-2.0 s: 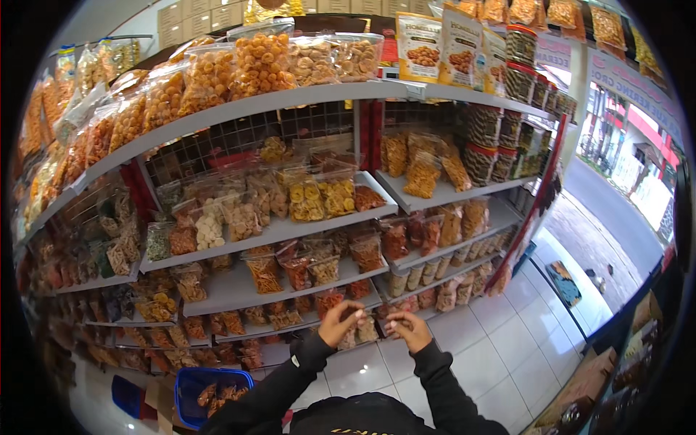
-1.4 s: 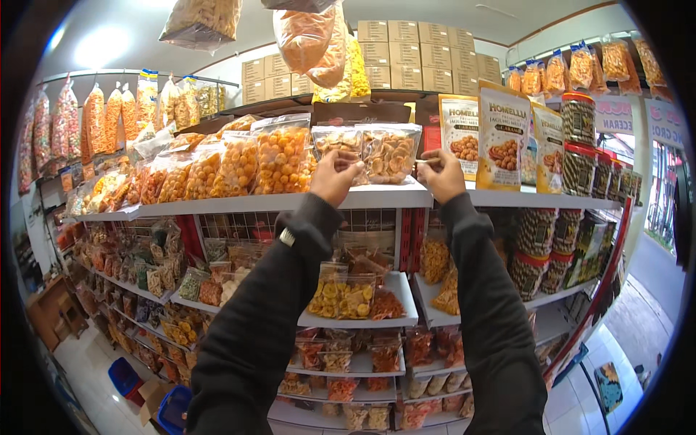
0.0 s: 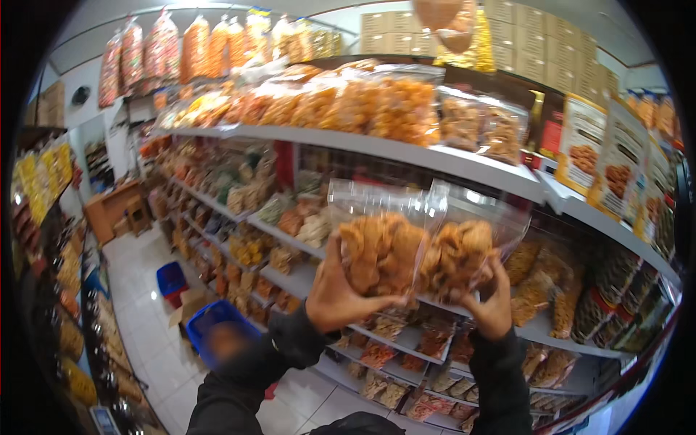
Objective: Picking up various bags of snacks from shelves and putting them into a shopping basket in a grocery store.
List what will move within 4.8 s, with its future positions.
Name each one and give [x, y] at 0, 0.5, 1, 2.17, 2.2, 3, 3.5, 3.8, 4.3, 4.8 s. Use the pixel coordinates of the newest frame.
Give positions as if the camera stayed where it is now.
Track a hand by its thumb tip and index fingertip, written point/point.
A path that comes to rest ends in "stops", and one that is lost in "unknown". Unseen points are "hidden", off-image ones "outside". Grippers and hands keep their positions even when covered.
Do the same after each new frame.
clear bag of brown chips: [381, 250] [223, 395] [200, 399] [248, 362] [251, 364] [237, 360] [235, 355] [231, 348] [225, 347] hidden
clear bag of brown chips: [462, 252] [287, 368] [247, 373] [252, 356] [253, 355] [243, 345] stops
left hand: [400, 295]/[359, 227] [250, 413]/[212, 391] [220, 406]/[190, 398] [243, 373]/[247, 359] [245, 372]/[250, 361] [246, 368]/[249, 373] [239, 361]/[240, 367] [234, 352]/[237, 355] [218, 352]/[222, 357] [274, 412]/[279, 416]
right hand: [456, 294]/[476, 254] [294, 383]/[293, 363] [249, 376]/[253, 368] [248, 361]/[264, 364] [247, 361]/[263, 365] [238, 357]/[249, 349] [244, 362]/[257, 358] [242, 361]/[253, 358] [242, 385]/[248, 383] outside

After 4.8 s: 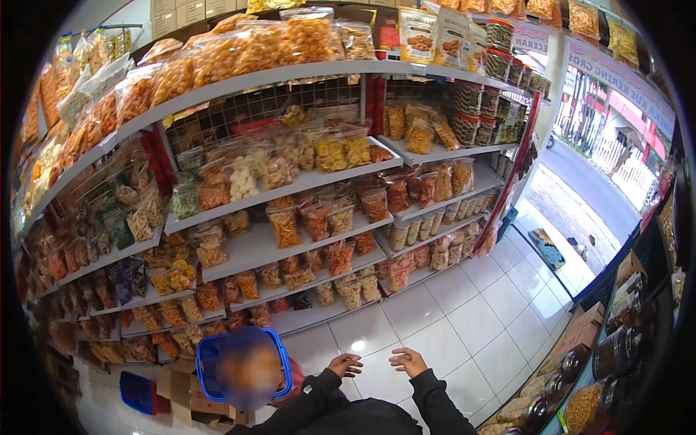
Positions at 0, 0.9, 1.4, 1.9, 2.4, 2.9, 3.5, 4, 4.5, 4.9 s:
clear bag of brown chips: [333, 43] [333, 43] [294, 47] [310, 45] [339, 20] [374, 98] [359, 333] [350, 421] [261, 434] [229, 389]
clear bag of brown chips: [357, 41] [357, 41] [334, 44] [328, 49] [363, 25] [403, 96] [367, 295] [332, 387] [254, 397] [257, 351]
left hand: [355, 357]/[359, 358] [381, 86]/[379, 84] [320, 42]/[301, 38] [320, 51]/[285, 38] [352, 30]/[331, 22] [402, 109]/[377, 89] [379, 325]/[353, 336] [361, 415]/[349, 424] [266, 432]/outside [230, 390]/[221, 390]
right hand: [396, 358]/[393, 352] [409, 97]/[403, 93] [365, 44]/[367, 44] [334, 48]/[331, 42] [372, 25]/[370, 23] [426, 99]/[415, 89] [379, 282]/[365, 280] [330, 377]/[321, 378] [255, 388]/[247, 387] [262, 343]/[260, 339]

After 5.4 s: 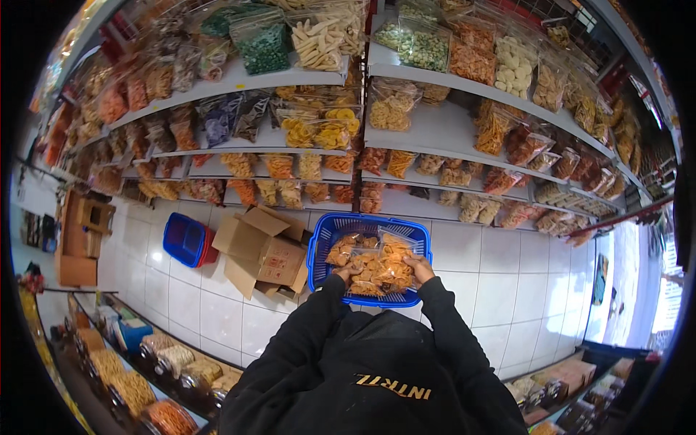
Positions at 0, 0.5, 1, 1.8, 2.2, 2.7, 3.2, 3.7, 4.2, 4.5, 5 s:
left hand: [369, 268]/[369, 265] [358, 277]/[353, 266] [358, 265]/[356, 266] [372, 283]/[374, 283] [491, 313]/[492, 315] unknown
right hand: [409, 259]/[410, 256] [381, 250]/[395, 242] [366, 275]/[366, 254] [414, 303]/[415, 294] [474, 329]/[475, 320] [526, 304]/[525, 296] [613, 213]/[611, 205] unknown

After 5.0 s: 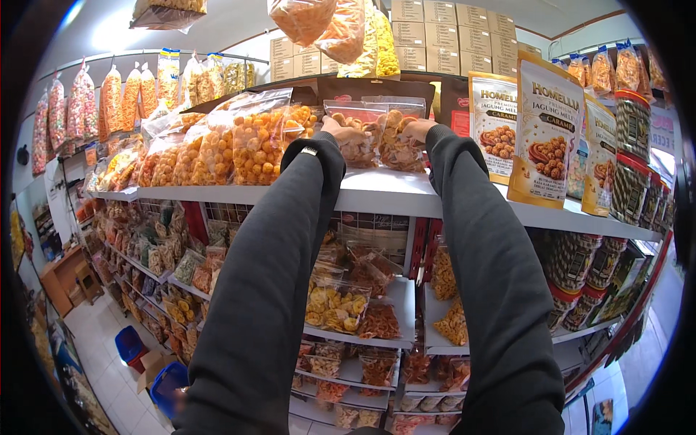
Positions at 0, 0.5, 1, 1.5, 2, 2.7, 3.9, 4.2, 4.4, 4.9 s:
clear bag of brown chips: [353, 136] [369, 82] [249, 341] outside outside [175, 398] [178, 409] [171, 402] [157, 398] [157, 398]
clear bag of brown chips: [403, 137] [431, 83] [328, 314] outside [204, 426] [204, 407] [205, 413] stops
left hand: [362, 134]/[325, 122] [390, 78]/[355, 71] [262, 362]/[228, 329] outside outside [171, 389]/[175, 388] [171, 413]/[170, 404] [169, 401]/[171, 396] [152, 392]/[158, 389] outside
right hand: [396, 137]/[401, 140] [445, 74]/[439, 71] [330, 345]/[332, 308] outside [201, 422]/[202, 422] [198, 399]/[200, 401] [140, 349]/[145, 344] [62, 332]/[66, 324] unknown

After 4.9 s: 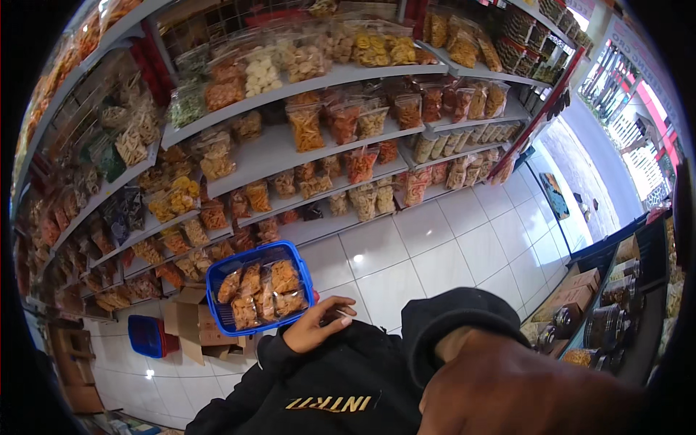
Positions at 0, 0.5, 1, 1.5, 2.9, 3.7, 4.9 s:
clear bag of orange balls: outside outside outside outside outside [264, 278] [287, 290]
clear bag of orange balls: outside outside outside outside outside [282, 220] [282, 267]
left hand: [347, 319]/[352, 301] [414, 309]/[415, 294] [401, 253]/[402, 238] [310, 22]/[306, 27] outside [278, 281]/[249, 274] [265, 234]/[238, 223]
right hand: [633, 375]/outside [620, 383]/[636, 360] unknown

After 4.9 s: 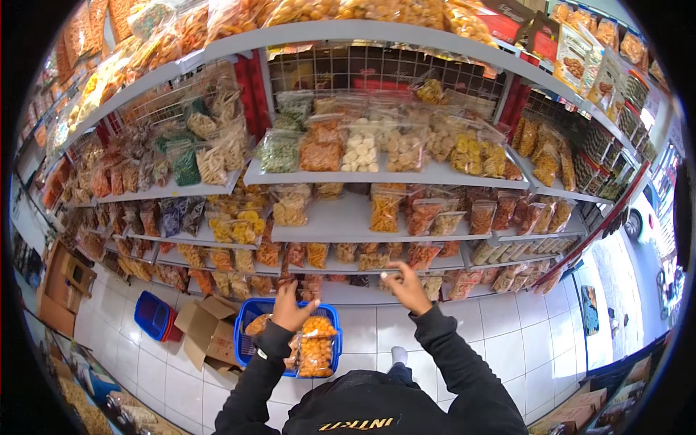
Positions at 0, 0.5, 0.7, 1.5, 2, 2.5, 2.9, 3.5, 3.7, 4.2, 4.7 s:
clear bag of orange balls: [470, 26] [470, 26] [470, 26] [459, 29] [474, 22] [488, 28] [476, 36] [440, 183] [398, 240] [329, 320] [325, 354]
clear bag of orange balls: [473, 1] [473, 1] [473, 1] [490, 0] outside [558, 7] [578, 32] [518, 160] [436, 224] [344, 310] [340, 340]
left hand: [319, 304]/[297, 284] [470, 52]/[446, 37] [468, 24]/[427, 11] [449, 10]/[417, 9] [471, 12]/[460, 18] [496, 31]/[462, 13] [480, 47]/[456, 27] [432, 178]/[418, 151] [390, 245]/[382, 219] [331, 334]/[317, 315] [324, 362]/[310, 347]
right hand: [384, 277]/[389, 269] [517, 27]/[511, 31] outside/[479, 3] outside/[466, 4] outside [538, 17]/[527, 10] [562, 46]/[548, 27] [484, 125]/[463, 90] [419, 188]/[412, 156] [340, 315]/[347, 291] [341, 346]/[346, 321]

